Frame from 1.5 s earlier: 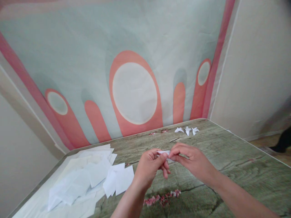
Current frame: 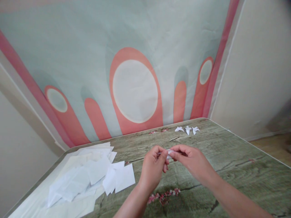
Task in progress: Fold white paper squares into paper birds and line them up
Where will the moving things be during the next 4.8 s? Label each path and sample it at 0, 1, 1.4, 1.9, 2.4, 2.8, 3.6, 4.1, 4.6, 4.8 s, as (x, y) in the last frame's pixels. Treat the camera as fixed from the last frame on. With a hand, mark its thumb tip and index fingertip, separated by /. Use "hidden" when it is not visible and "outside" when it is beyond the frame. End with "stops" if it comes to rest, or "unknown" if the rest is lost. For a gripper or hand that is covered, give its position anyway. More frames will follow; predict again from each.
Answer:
folded white paper bird: (169, 153) (169, 149) (168, 150) (168, 149) (167, 150) (167, 152) (170, 150) (170, 151) (166, 148) (168, 151)
left hand: (168, 150)/(167, 157) (171, 152)/(175, 156) (168, 150)/(172, 154) (169, 151)/(170, 154) (170, 151)/(167, 156) (174, 155)/(169, 159) (171, 152)/(169, 155) (169, 154)/(170, 157) (170, 153)/(168, 153) (173, 155)/(171, 156)
right hand: (170, 153)/(168, 155) (177, 147)/(175, 151) (177, 155)/(169, 154) (177, 154)/(170, 155) (173, 152)/(173, 154) (172, 152)/(173, 154) (172, 152)/(173, 157) (172, 153)/(174, 156) (174, 150)/(175, 150) (173, 152)/(173, 153)

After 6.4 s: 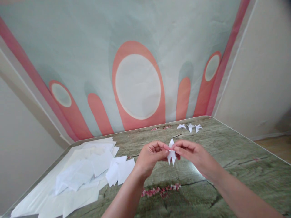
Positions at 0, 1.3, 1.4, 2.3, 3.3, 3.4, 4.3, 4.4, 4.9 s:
folded white paper bird: (172, 152) (172, 149) (173, 150) (173, 145) stops
left hand: (171, 151)/(169, 150) (171, 150)/(171, 149) (173, 150)/(172, 149) (174, 154)/(171, 155) (171, 149)/(172, 152) (170, 150)/(172, 153) stops
right hand: (175, 149)/(171, 151) (177, 148)/(173, 149) (178, 150)/(173, 149) (177, 153)/(179, 155) (174, 151)/(175, 151) (174, 152)/(176, 153) (175, 146)/(175, 148) (175, 146)/(174, 148) (176, 146)/(174, 146)

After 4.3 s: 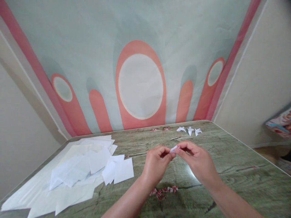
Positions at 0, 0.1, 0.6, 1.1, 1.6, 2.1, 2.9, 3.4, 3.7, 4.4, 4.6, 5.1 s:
left hand: (174, 153)/(173, 157) (173, 153)/(172, 158) (173, 152)/(172, 156) (169, 153)/(170, 158) (170, 153)/(170, 158) (167, 155)/(173, 158) (173, 149)/(168, 147) (174, 155)/(170, 151) (174, 154)/(172, 151) (173, 153)/(172, 153) (170, 151)/(170, 151) (174, 153)/(171, 155)
right hand: (175, 148)/(175, 150) (175, 148)/(174, 150) (175, 148)/(174, 148) (173, 151)/(174, 153) (175, 151)/(174, 153) (174, 151)/(175, 155) (176, 149)/(174, 149) (176, 151)/(176, 152) (175, 151)/(174, 153) (177, 150)/(174, 152) (178, 147)/(176, 147) (180, 144)/(178, 141)

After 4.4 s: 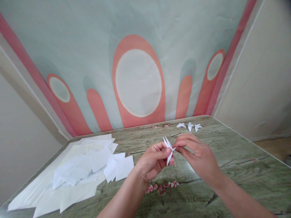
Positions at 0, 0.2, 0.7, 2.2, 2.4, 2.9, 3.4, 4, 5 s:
folded white paper bird: (170, 150) (167, 147) (170, 148) (162, 144) (166, 144) (166, 143) (172, 151) stops
left hand: (173, 150)/(171, 150) (169, 148)/(169, 148) (173, 150)/(170, 152) (167, 142)/(163, 143) (170, 143)/(166, 145) (171, 144)/(167, 147) (175, 147)/(173, 152) (173, 147)/(171, 153) (177, 152)/(176, 154)
right hand: (176, 147)/(174, 149) (178, 144)/(175, 144) (179, 140)/(177, 138) (176, 151)/(168, 149) (174, 153)/(166, 154) (172, 154)/(168, 156) (175, 146)/(172, 145) (176, 147)/(174, 150) (180, 149)/(176, 149)

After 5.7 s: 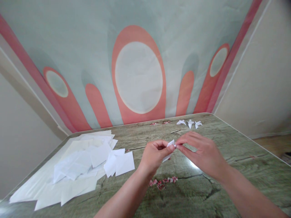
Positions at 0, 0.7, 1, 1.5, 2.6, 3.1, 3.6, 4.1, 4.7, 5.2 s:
folded white paper bird: (170, 147) (169, 145) (169, 144) (168, 144) (171, 142) (172, 144) (169, 142) (168, 145) (167, 145) (167, 142)
left hand: (177, 147)/(173, 151) (174, 143)/(172, 149) (174, 142)/(173, 150) (173, 142)/(172, 148) (175, 144)/(174, 146) (178, 146)/(177, 147) (174, 144)/(174, 147) (173, 142)/(172, 145) stops
right hand: (179, 145)/(176, 146) (179, 147)/(176, 147) (180, 146)/(176, 147) (179, 145)/(176, 146) (177, 144)/(178, 150) (178, 146)/(181, 152) (176, 144)/(177, 150) (176, 143)/(174, 147) stops

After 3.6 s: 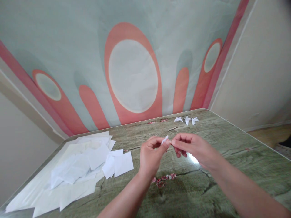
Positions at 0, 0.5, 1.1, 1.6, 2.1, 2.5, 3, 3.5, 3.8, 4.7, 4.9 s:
folded white paper bird: (165, 140) (164, 144) (163, 144) (163, 140) (164, 146) (165, 143) (166, 141) (165, 143) (166, 143) (168, 145) (167, 140)
left hand: (170, 142)/(170, 145) (168, 140)/(169, 143) (168, 140)/(168, 143) (168, 142)/(167, 143) (168, 141)/(168, 144) (169, 142)/(169, 144) (170, 141)/(169, 143) (170, 141)/(169, 141) (172, 143)/(169, 141) (173, 145)/(170, 145) (169, 140)/(167, 139)

